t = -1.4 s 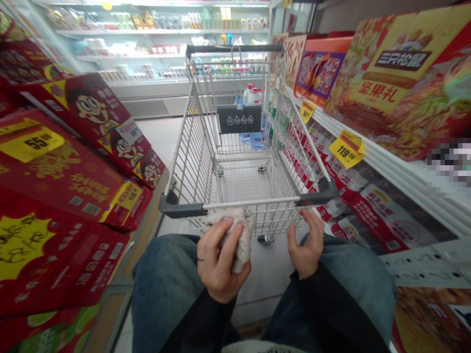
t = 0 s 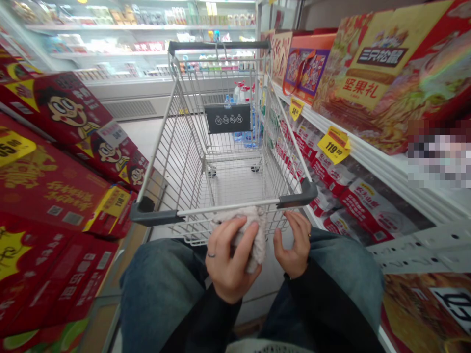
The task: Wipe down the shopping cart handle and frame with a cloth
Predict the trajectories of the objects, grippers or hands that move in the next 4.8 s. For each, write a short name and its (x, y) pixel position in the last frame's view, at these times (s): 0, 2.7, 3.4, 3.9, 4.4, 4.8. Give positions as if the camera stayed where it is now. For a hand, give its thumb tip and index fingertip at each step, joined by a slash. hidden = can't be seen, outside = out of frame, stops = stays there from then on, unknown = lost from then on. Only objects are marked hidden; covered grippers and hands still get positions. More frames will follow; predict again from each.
light grey cloth: (247, 231) (301, 245) (304, 226) (277, 259) (236, 302) (213, 341)
metal shopping cart: (228, 157) (223, 161) (212, 162) (191, 168) (172, 178) (173, 185)
left hand: (251, 247)/(256, 228) (309, 290)/(310, 268) (282, 237)/(265, 224) (216, 262)/(218, 253) (179, 275)/(175, 285) (162, 298)/(157, 309)
right hand: (280, 229)/(285, 213) (299, 296)/(299, 257) (286, 234)/(314, 203) (268, 257)/(282, 232) (239, 300)/(236, 277) (227, 340)/(227, 308)

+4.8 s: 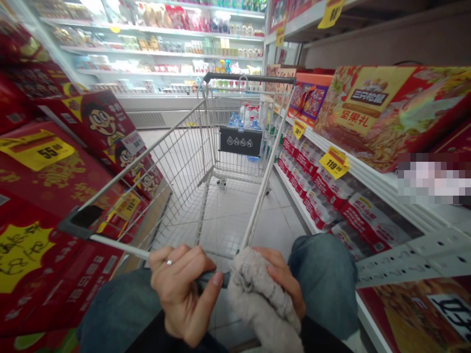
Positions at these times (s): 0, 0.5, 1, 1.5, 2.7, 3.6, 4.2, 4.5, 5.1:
light grey cloth: (261, 297) (216, 333) (247, 262) (167, 291) (132, 260) (187, 215) (214, 220) (207, 227) (227, 213)
metal shopping cart: (215, 186) (226, 195) (224, 191) (219, 181) (206, 179) (227, 180) (240, 188) stops
left hand: (218, 269)/(211, 280) (187, 290)/(185, 295) (146, 284)/(165, 286) (82, 304)/(137, 274) (69, 292)/(143, 250) (53, 239)/(111, 233) (92, 246)/(137, 225) (97, 240)/(138, 221) (191, 214)/(215, 200)
right hand: (270, 299)/(271, 274) outside/(218, 333) (241, 278)/(243, 251) (181, 292)/(160, 266) (143, 264)/(122, 238) (189, 220)/(174, 196) (219, 229)/(205, 202) (218, 234)/(201, 207) (236, 220)/(228, 195)

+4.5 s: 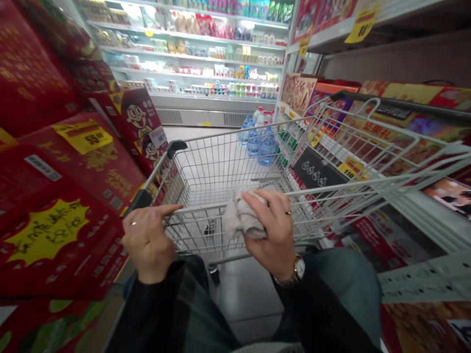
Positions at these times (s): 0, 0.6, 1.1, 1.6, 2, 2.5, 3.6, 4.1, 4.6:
light grey cloth: (244, 216) (261, 206) (270, 204) (311, 198) (356, 189) (371, 189) (411, 181) (411, 179) (398, 181)
metal shopping cart: (261, 186) (270, 183) (273, 182) (276, 180) (278, 180) (281, 180) hidden hidden (311, 168)
left hand: (151, 216)/(178, 205) (230, 203)/(247, 193) (232, 200)/(248, 195) (250, 199)/(260, 194) stops
right hand: (250, 224)/(242, 197) (267, 214)/(264, 189) (277, 210)/(275, 184) (317, 208)/(318, 181) (340, 195)/(355, 175) (354, 193)/(371, 175) (393, 182)/(413, 169) (398, 182)/(421, 168) (386, 185)/(409, 169)

